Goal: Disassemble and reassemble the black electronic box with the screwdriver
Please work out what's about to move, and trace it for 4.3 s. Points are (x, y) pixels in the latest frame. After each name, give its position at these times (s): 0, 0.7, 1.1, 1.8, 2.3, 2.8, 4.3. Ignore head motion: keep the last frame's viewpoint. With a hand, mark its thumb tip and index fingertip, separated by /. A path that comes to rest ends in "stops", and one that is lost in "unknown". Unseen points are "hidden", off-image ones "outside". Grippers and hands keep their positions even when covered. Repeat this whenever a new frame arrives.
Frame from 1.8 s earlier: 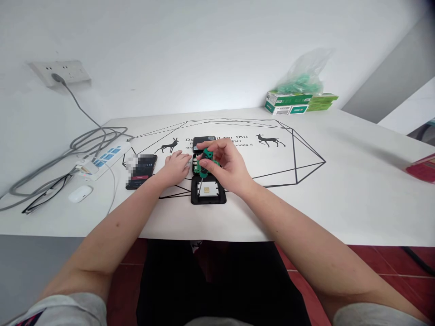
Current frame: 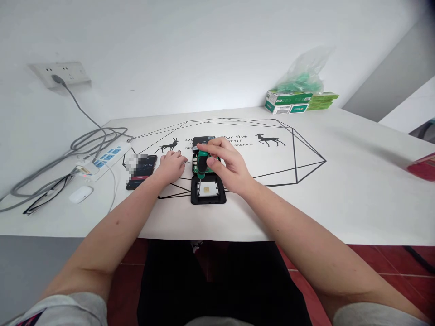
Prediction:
green and black screwdriver: (202, 167) (204, 167) (201, 167) (211, 150) (213, 149) (210, 150) (214, 165)
left hand: (183, 163)/(186, 164) (182, 162)/(184, 165) (182, 162)/(183, 166) (195, 170)/(197, 172) (199, 174)/(198, 177) (201, 179)/(200, 184) (191, 168)/(195, 166)
right hand: (207, 158)/(194, 149) (200, 162)/(204, 153) (207, 159)/(194, 153) (208, 151)/(211, 128) (210, 148)/(215, 125) (208, 153)/(207, 129) (207, 164)/(200, 148)

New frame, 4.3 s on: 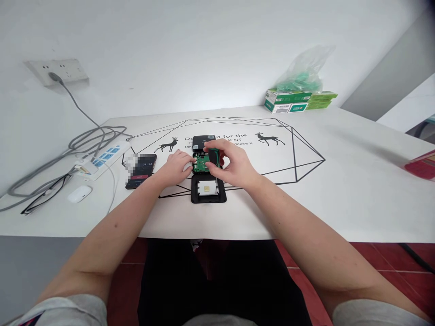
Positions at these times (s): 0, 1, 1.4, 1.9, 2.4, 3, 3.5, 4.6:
green and black screwdriver: (214, 164) (218, 162) (225, 160) (216, 160) stops
right hand: (207, 163)/(200, 147) (222, 147)/(212, 145) (213, 151)/(222, 147) (222, 149)/(208, 144) (219, 148)/(217, 145) (219, 147)/(213, 146) (220, 146)/(215, 146) (213, 151)/(214, 146)

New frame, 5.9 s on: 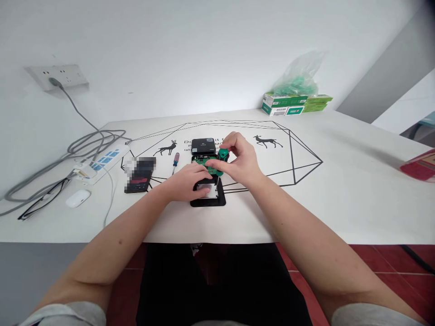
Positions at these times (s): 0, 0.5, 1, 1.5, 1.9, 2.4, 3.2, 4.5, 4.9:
green and black screwdriver: (221, 163) (217, 163) (218, 160) (243, 154) (241, 162) (243, 158) stops
black box cover with label: (208, 193) (209, 192) (209, 192) (206, 182) (193, 162) (194, 157) (209, 158) (206, 170) (206, 170)
black box base with green circuit board: (206, 166) (206, 166) (206, 166) (206, 166) (206, 166) (206, 166) (204, 171) (206, 177) (206, 177)
left hand: (207, 189)/(212, 183) (212, 198)/(215, 193) (214, 199)/(213, 190) (209, 185)/(209, 172) (192, 157)/(191, 144) (194, 161)/(188, 144) (199, 178)/(194, 176) (200, 177)/(200, 162) (201, 178)/(199, 162)
right hand: (204, 162)/(222, 151) (209, 162)/(213, 151) (210, 156)/(216, 145) (237, 149)/(246, 144) (234, 148)/(241, 144) (197, 177)/(193, 153) (211, 173)/(207, 154) (209, 186)/(201, 166) (207, 186)/(201, 159)

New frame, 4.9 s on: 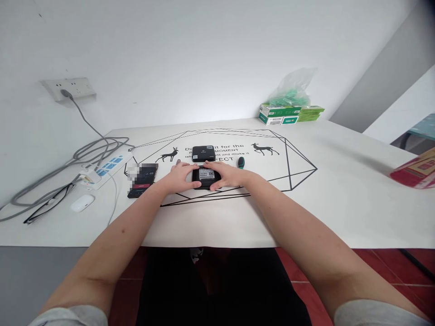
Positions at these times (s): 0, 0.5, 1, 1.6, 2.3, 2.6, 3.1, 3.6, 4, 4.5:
left hand: (201, 185)/(200, 168) (201, 185)/(201, 168) (182, 168)/(187, 169) (189, 170)/(188, 175) (193, 168)/(195, 170) (194, 168)/(196, 172) (186, 167)/(189, 170) (186, 167)/(187, 171) (193, 170)/(193, 172) (195, 180)/(199, 182)

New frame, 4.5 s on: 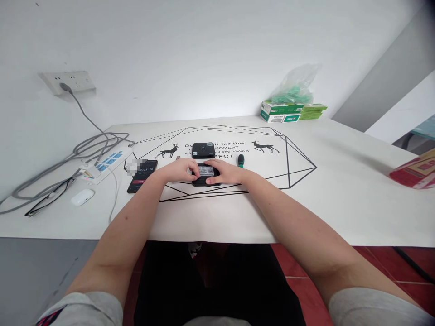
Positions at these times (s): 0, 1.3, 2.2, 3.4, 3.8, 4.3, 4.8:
green and black screwdriver: (241, 163) (241, 163) (241, 163) (233, 144) (226, 146) (226, 149) (224, 150)
black box cover with label: (206, 173) (207, 174) (207, 173) (213, 176) stops
black box base with green circuit board: (205, 181) (207, 181) (207, 181) (214, 183) stops
left hand: (194, 177)/(198, 179) (205, 161)/(205, 163) (201, 168)/(201, 168) (212, 191)/(213, 167) (211, 196)/(214, 165) (202, 195)/(204, 163) (203, 196)/(205, 163)
right hand: (204, 183)/(202, 164) (203, 165)/(206, 159) (216, 166)/(211, 169) (230, 141)/(237, 126) (220, 147)/(225, 129) (224, 141)/(225, 134) (226, 141)/(220, 136)

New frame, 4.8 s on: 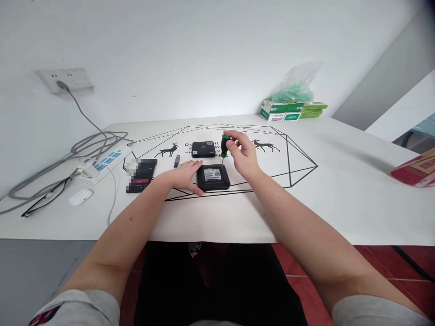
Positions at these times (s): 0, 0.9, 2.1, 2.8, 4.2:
green and black screwdriver: (224, 149) (227, 148) (224, 149) (223, 149) (212, 158)
right hand: (226, 140)/(220, 134) (223, 141)/(227, 136) (223, 141)/(222, 135) (225, 140)/(225, 136) (209, 158)/(208, 143)

